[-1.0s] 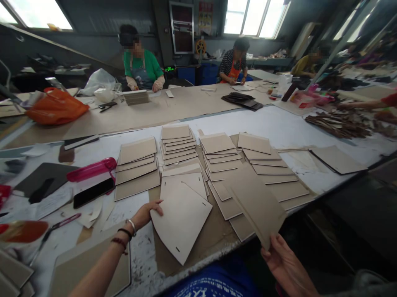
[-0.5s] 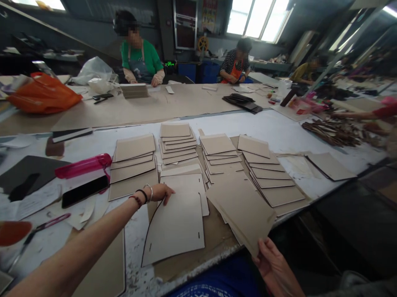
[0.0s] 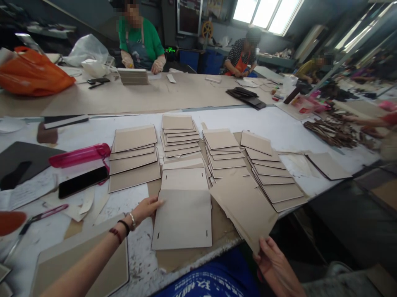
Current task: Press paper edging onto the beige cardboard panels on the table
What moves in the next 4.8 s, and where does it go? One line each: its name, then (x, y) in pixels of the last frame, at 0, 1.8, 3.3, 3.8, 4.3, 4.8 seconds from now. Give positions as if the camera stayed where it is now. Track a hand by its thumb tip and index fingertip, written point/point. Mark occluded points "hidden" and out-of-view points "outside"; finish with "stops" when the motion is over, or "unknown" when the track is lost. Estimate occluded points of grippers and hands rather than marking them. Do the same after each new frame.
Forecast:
beige cardboard panel with pale edging: (244, 206) (189, 228) (185, 224) stops
left hand: (165, 200)/(164, 203) (154, 250)/(155, 254) (160, 234)/(158, 241) stops
right hand: (259, 238)/(260, 237) (219, 208)/(215, 205) (213, 223)/(212, 217) stops

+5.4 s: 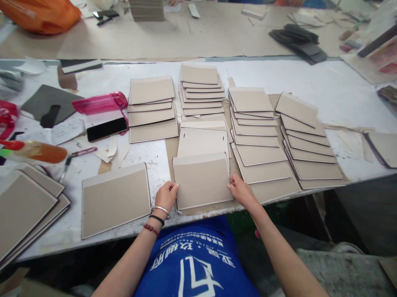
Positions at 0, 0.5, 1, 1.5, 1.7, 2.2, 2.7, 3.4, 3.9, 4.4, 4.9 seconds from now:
beige cardboard panel with pale edging: (202, 181) (203, 181) (202, 182) (202, 182) (203, 182) (204, 182) (202, 145) (202, 148) stops
left hand: (178, 185)/(177, 191) (177, 185)/(177, 190) (178, 185)/(176, 191) (180, 185)/(174, 182) (181, 185)/(174, 184) (181, 184)/(173, 187) (182, 145)/(175, 144) (184, 147)/(176, 146) (193, 158)/(186, 146) stops
right hand: (229, 185)/(230, 183) (229, 185)/(229, 184) (229, 187)/(231, 182) (228, 186)/(230, 183) (229, 186)/(232, 183) (233, 184)/(237, 181) (227, 152)/(231, 148) (226, 154)/(229, 151) (226, 156)/(229, 152) stops

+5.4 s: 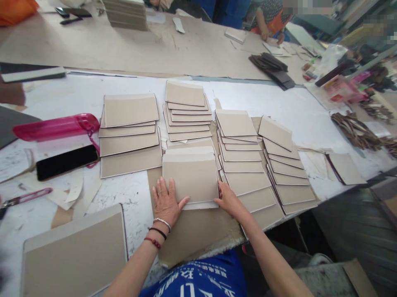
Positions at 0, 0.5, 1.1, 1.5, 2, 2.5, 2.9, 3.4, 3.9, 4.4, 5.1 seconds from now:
beige cardboard panel with pale edging: (190, 180) (190, 180) (192, 181) (192, 180) (188, 181) (189, 179) (190, 179) (189, 176) (190, 181) (188, 207) (183, 227)
right hand: (216, 199)/(214, 184) (215, 198)/(214, 183) (217, 195)/(216, 183) (216, 196)/(215, 182) (201, 180)/(204, 166) (193, 181)/(197, 166) (194, 181)/(195, 166) (198, 178)/(200, 163) (217, 176)/(215, 171) (218, 192)/(210, 185) (214, 214)/(209, 202)

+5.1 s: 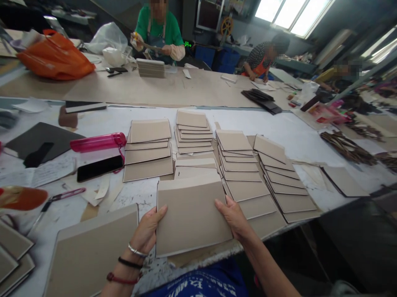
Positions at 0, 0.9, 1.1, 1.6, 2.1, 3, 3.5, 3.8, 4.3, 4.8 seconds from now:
beige cardboard panel with pale edging: (192, 214) (193, 197) (191, 195) (190, 193) (189, 192) (189, 193) (189, 193) (190, 193) (188, 187) (187, 185)
left hand: (169, 208)/(171, 203) (176, 194)/(176, 191) (177, 191)/(175, 188) (177, 187)/(175, 186) (177, 187)/(174, 186) (179, 187)/(174, 185) (179, 187)/(174, 185) (178, 189)/(175, 186) (176, 183)/(173, 181) (176, 182)/(173, 180)
right hand: (216, 200)/(213, 195) (210, 185)/(207, 186) (209, 186)/(208, 190) (209, 180)/(210, 176) (209, 176)/(210, 175) (209, 174)/(210, 174) (208, 174)/(210, 173) (209, 173)/(210, 173) (216, 179)/(214, 181) (195, 187)/(198, 173)

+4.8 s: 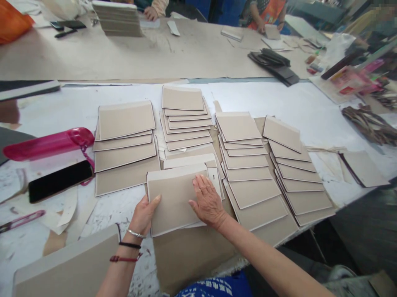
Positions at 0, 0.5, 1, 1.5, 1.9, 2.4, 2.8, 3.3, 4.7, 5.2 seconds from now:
beige cardboard panel with pale edging: (179, 199) (180, 198) (182, 196) (182, 196) (182, 196) (182, 202) (192, 203) stops
left hand: (163, 197)/(161, 190) (160, 196)/(156, 192) (179, 196)/(172, 181) (177, 196)/(172, 181) (164, 199)/(155, 186) (151, 204)/(151, 201) (162, 203)/(162, 203) (188, 194)/(182, 180) (172, 204)/(163, 191) unknown
right hand: (189, 201)/(192, 182) (184, 197)/(186, 177) (187, 194)/(187, 176) (190, 190)/(192, 171) (204, 184)/(207, 171) unknown

